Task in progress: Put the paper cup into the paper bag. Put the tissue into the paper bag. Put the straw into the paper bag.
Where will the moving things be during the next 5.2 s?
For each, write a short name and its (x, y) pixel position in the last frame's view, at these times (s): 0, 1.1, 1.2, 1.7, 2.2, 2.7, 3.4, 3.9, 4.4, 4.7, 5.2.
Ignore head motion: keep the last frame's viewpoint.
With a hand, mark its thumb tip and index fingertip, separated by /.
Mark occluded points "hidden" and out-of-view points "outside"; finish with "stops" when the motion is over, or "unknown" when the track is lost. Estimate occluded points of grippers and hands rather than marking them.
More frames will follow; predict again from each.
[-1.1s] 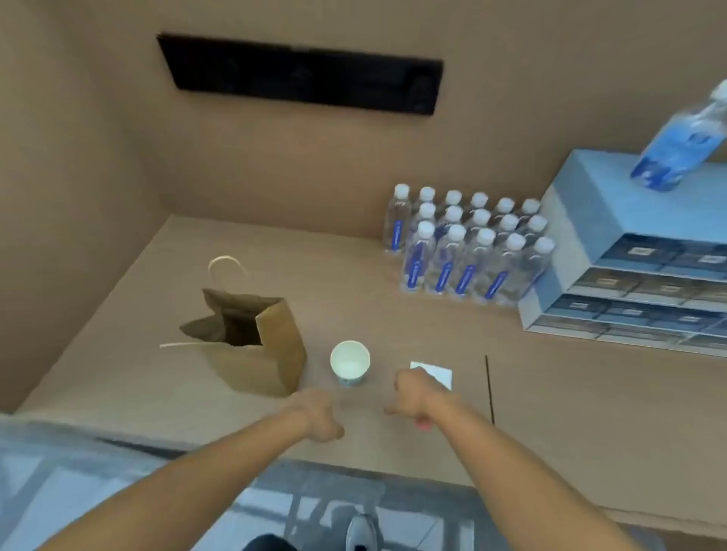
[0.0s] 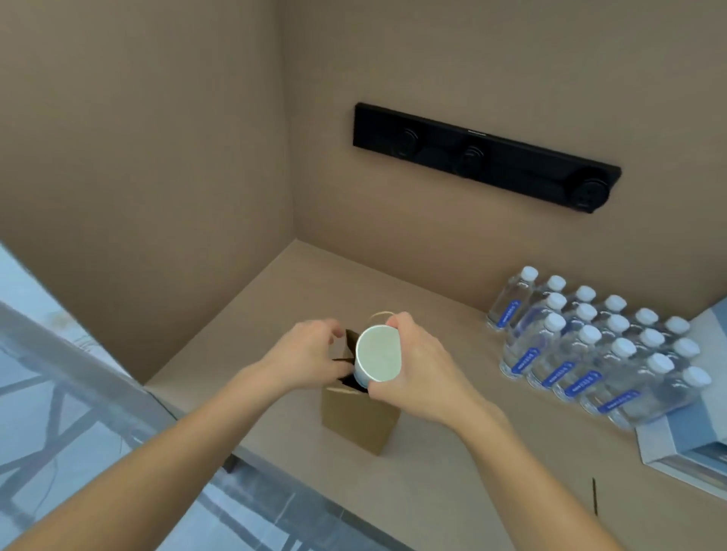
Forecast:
white paper cup: (377, 354) (354, 391) (361, 387) stops
white folded tissue: hidden hidden hidden (514, 481) (514, 476) (456, 382) (410, 384) (384, 386) stops
thin dark straw: (594, 498) (594, 498) (594, 498) (594, 498) (594, 498) (594, 498) (594, 498) (594, 512) (593, 525) (595, 527) (530, 506)
brown paper bag with handles: (361, 403) (372, 391) (371, 394) (377, 374) stops
left hand: (353, 364)/(343, 337) (348, 325)/(344, 363) (339, 323)/(347, 361) (319, 405)/(307, 379) (316, 416)/(305, 385) (322, 405)/(307, 375) stops
right hand: (368, 386)/(384, 342) (361, 385)/(356, 384) (368, 372)/(352, 361) (513, 494)/(499, 462) (522, 490)/(514, 452) (453, 374)/(454, 370) (386, 384)/(381, 381) (461, 356)/(449, 362) (556, 541)/(564, 550) (556, 523)/(589, 533) (526, 512)/(529, 516)

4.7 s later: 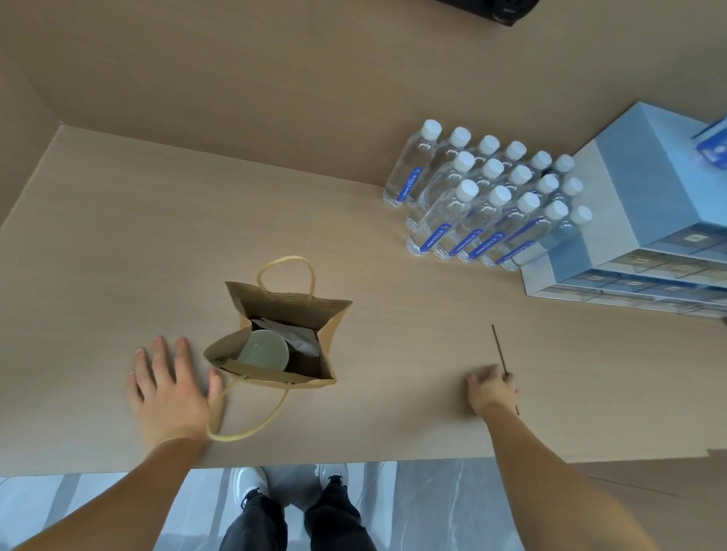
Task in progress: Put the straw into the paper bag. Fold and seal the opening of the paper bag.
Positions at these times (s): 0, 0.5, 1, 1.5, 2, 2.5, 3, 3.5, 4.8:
thin dark straw: (504, 368) (457, 377) (353, 268) (272, 350) (272, 350) hidden hidden hidden hidden
brown paper bag with handles: (281, 337) (281, 337) (281, 337) (281, 337) (274, 353) (284, 361) (286, 370) (285, 367) (277, 367)
left hand: (209, 372)/(178, 344) (212, 373)/(179, 346) (213, 371)/(180, 344) (211, 370)/(181, 346) (232, 368)/(252, 349) (203, 353)/(239, 363) (283, 350)/(285, 341) (244, 343)/(242, 341) (188, 311)/(197, 304)
right hand: (474, 376)/(497, 370) (453, 382)/(457, 385) (324, 301)/(325, 293) (357, 306)/(352, 301) (309, 359)/(298, 335) (342, 341)/(313, 350) (290, 351)/(285, 340) (325, 345)/(316, 336) (311, 364)/(308, 350)

